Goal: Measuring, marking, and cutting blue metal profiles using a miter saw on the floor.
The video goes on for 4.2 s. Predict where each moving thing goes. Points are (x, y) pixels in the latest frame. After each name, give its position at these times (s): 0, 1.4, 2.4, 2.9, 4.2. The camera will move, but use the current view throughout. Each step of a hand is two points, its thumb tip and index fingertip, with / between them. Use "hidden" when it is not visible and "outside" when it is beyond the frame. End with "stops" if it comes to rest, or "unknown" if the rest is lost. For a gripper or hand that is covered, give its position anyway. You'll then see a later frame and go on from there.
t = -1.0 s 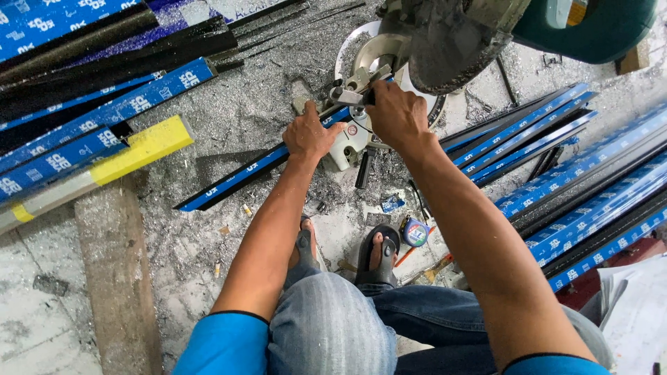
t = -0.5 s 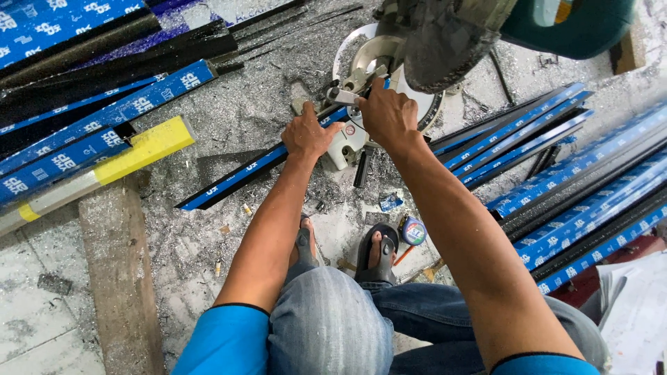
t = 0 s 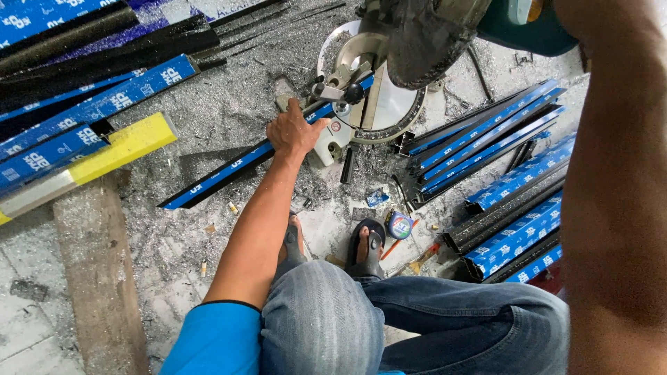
miter saw with teal handle: hidden (409, 58) (404, 60) (399, 66) (388, 75)

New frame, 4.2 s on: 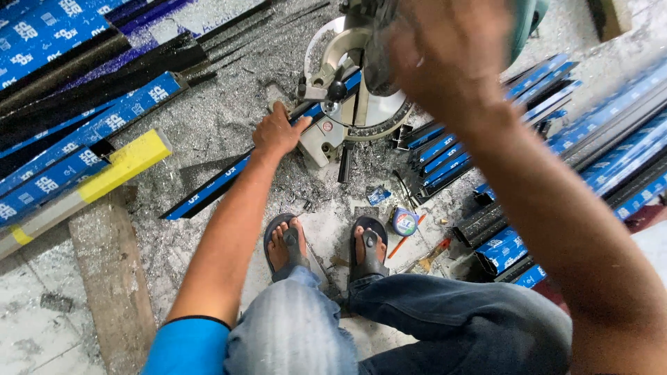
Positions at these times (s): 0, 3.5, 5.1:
small black shoulder bag: hidden (525, 366) (514, 356)
left hand: (311, 120)/(283, 111) (154, 172)/(159, 164) outside
right hand: (391, 42)/(378, 48) outside (499, 357)/(538, 373)

